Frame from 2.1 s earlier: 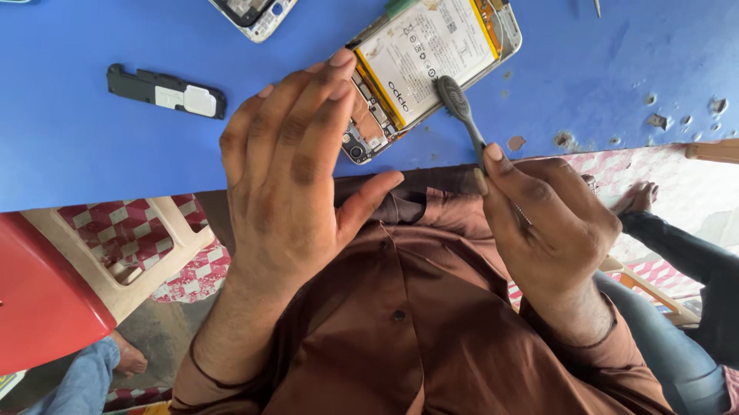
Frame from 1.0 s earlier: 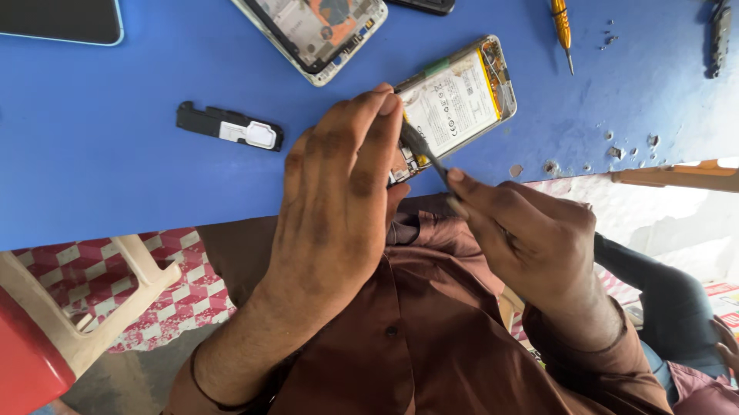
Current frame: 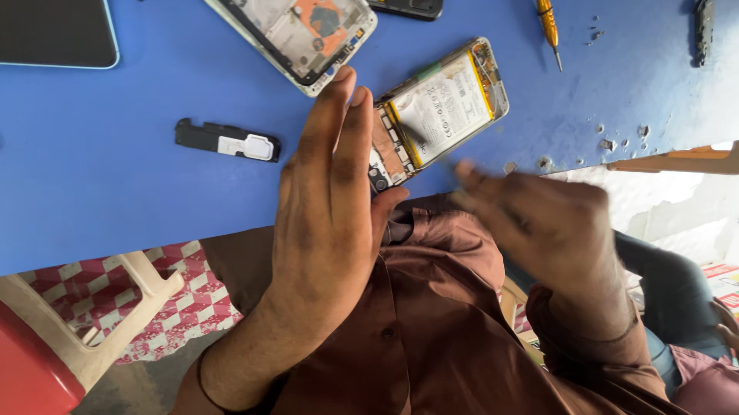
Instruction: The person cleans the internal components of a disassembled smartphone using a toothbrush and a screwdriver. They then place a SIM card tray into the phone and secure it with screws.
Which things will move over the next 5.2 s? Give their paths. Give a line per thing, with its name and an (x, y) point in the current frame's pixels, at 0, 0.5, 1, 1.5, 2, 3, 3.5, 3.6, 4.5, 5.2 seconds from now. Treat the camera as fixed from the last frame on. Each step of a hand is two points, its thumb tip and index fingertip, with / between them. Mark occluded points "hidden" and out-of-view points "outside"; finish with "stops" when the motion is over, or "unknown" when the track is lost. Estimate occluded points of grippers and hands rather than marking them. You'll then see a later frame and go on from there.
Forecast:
grey toothbrush: (455, 173) (527, 160) (592, 108) (540, 118) (486, 141) (512, 138) (520, 122) (536, 97) (572, 69) (561, 63)
opened Oppo phone with yellow-edged battery: (430, 118) (450, 111) (468, 102) (447, 106) (438, 105) (438, 102) (448, 98) (453, 101) (452, 98) (445, 94)
left hand: (405, 185)/(358, 100) (411, 193)/(406, 101) (464, 159)/(454, 57) (444, 164)/(440, 98) (438, 162)/(437, 101) (428, 162)/(437, 66) (445, 158)/(441, 65) (444, 134)/(452, 53) (437, 75)/(430, 83) (442, 117)/(443, 62)
right hand: (463, 197)/(467, 167) (532, 178)/(536, 150) (592, 130)/(597, 109) (538, 141)/(563, 99) (489, 149)/(491, 135) (515, 152)/(517, 132) (523, 144)/(531, 115) (534, 127)/(553, 93) (561, 91)/(591, 57) (552, 83)/(575, 51)

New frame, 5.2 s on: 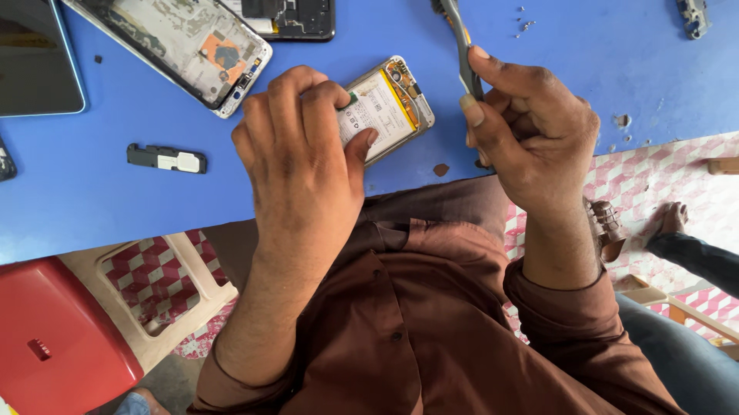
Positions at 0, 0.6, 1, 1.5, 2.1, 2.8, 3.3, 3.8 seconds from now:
grey toothbrush: (471, 81) (433, 115) (421, 160) (440, 145) (465, 125) (542, 131) (622, 18) (603, 27)
opened Oppo phone with yellow-edged battery: (360, 122) (345, 123) (347, 119) (342, 121) (346, 122) (353, 124) (355, 121) (359, 126)
left hand: (372, 140)/(341, 98) (372, 133)/(321, 94) (369, 139)/(320, 74) (361, 139)/(328, 86) (389, 159)/(334, 91) (392, 158)/(340, 102) (382, 157)/(347, 115) (386, 162)/(353, 103)
right hand: (470, 99)/(478, 69) (430, 133)/(429, 100) (410, 162)/(403, 136) (417, 147)/(414, 122) (453, 145)/(450, 113) (540, 149)/(548, 123) (629, 46)/(654, 2) (612, 31)/outside

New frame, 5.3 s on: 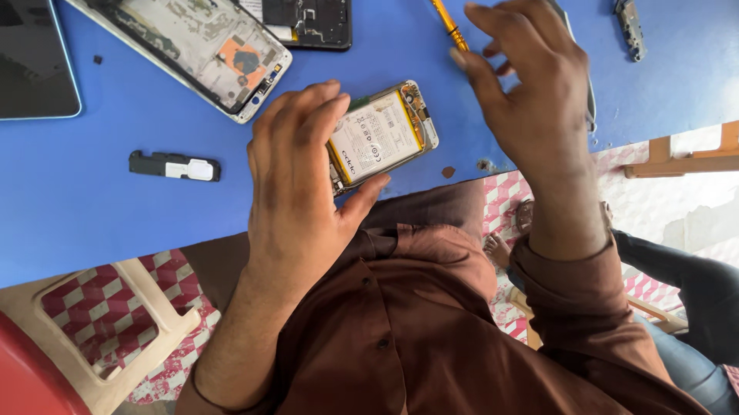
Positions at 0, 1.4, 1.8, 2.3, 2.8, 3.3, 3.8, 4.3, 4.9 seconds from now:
orange precision screwdriver: (451, 28) (489, 128) (479, 130) (469, 143) (422, 169) (411, 178) (382, 194) (383, 200) (389, 191)
opened Oppo phone with yellow-edged battery: (367, 141) (368, 138) (385, 133) (401, 127) (402, 122) (403, 118) (398, 112) (396, 112) (403, 107)
left hand: (382, 181)/(341, 100) (307, 237)/(237, 180) (310, 229)/(246, 165) (333, 218)/(270, 151) (319, 214)/(272, 150) (317, 212)/(275, 154) (315, 214)/(275, 158) (278, 189)/(265, 162) (288, 199)/(268, 165)
right hand: (467, 50)/(471, 14) (447, 149)/(530, 67) (423, 148)/(524, 73) (419, 146)/(532, 91) (377, 182)/(445, 129) (371, 191)/(416, 151) (344, 211)/(353, 198) (342, 243)/(362, 220) (347, 213)/(360, 197)

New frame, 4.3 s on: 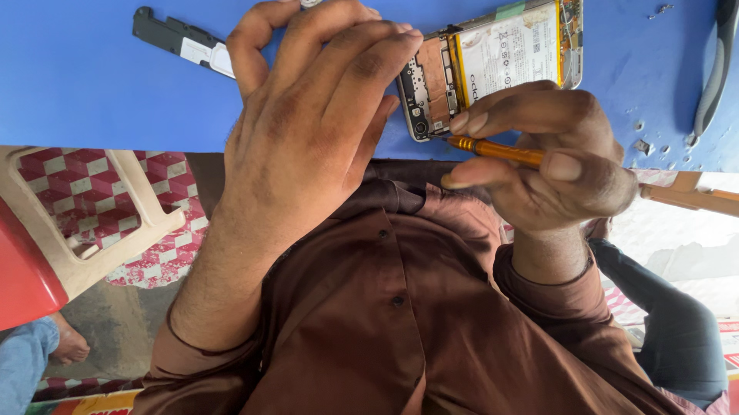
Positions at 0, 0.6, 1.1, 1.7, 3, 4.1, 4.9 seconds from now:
orange precision screwdriver: (499, 150) (505, 135) (507, 126) (498, 135) (554, 85) outside outside
opened Oppo phone with yellow-edged battery: (492, 65) (502, 61) (497, 67) (486, 65) (503, 76) (503, 76) (453, 101)
left hand: (384, 95)/(400, 48) (389, 111)/(404, 53) (405, 135)/(409, 50) (407, 141)/(409, 57) (343, 259)/(333, 262) (437, 305)/(419, 282) (449, 145)/(442, 61)
right hand: (447, 183)/(556, 153) (477, 147)/(566, 120) (465, 144)/(561, 109) (463, 149)/(515, 120) (527, 70)/(601, 36) outside outside

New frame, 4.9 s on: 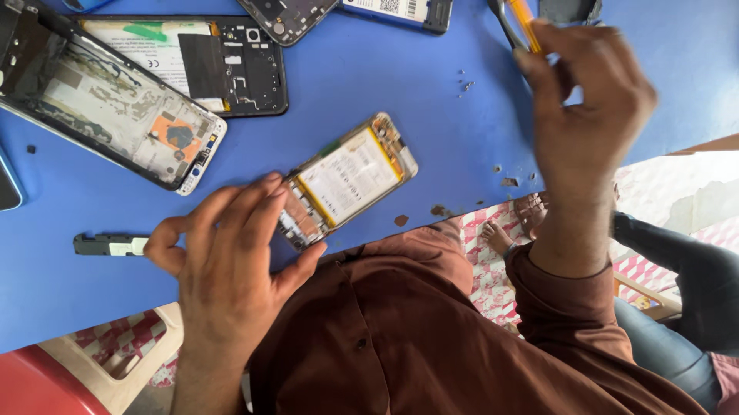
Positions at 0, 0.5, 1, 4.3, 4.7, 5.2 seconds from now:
orange precision screwdriver: (527, 25) (532, 24) (540, 35) (544, 41) stops
opened Oppo phone with yellow-edged battery: (342, 181) (314, 209) (309, 200) stops
black speaker module with white patch: (113, 244) (113, 244) (113, 244) (143, 241) (146, 245) (135, 247)
dark grey speaker module: hidden hidden hidden (594, 70) (597, 65) (589, 51)
left hand: (322, 241)/(272, 193) (285, 262)/(239, 231) (111, 269)/(92, 263) (130, 252)/(118, 240) (137, 261)/(122, 246) (127, 261)/(111, 249)
right hand: (535, 60)/(544, 34) (542, 55)/(543, 35) (551, 76)/(543, 59) (604, 103)/(616, 70) (601, 101)/(609, 73) (601, 78)/(605, 48)

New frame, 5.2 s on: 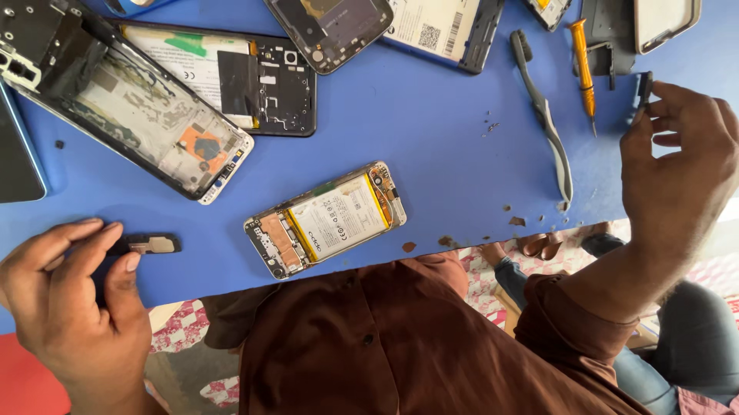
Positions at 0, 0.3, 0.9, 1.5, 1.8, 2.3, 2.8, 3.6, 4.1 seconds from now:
opened Oppo phone with yellow-edged battery: (326, 220) (326, 220) (326, 220) (326, 220) (326, 220) (326, 220) (326, 220) (310, 232) (307, 228)
black speaker module with white patch: (143, 243) (140, 236) (136, 254) (144, 256) (231, 267) (250, 279) (310, 266) (379, 214) (357, 219)
dark grey speaker module: (640, 98) (675, 108) (450, 153) hidden hidden hidden hidden (606, 138) (606, 138)
left hand: (134, 259)/(119, 246) (132, 252)/(115, 232) (142, 276)/(104, 257) (134, 288)/(124, 285) (232, 275)/(220, 281) (249, 277)/(216, 287) (279, 273)/(260, 267) (338, 261)/(292, 223) (370, 277)/(327, 201)
right hand: (648, 127)/(659, 98) (678, 130)/(670, 123) (464, 167)/(477, 133) (611, 128)/(615, 110) (536, 127)/(542, 115) (519, 128)/(537, 111) (371, 278)/(384, 233) (382, 234)/(413, 226) (363, 252)/(391, 235)

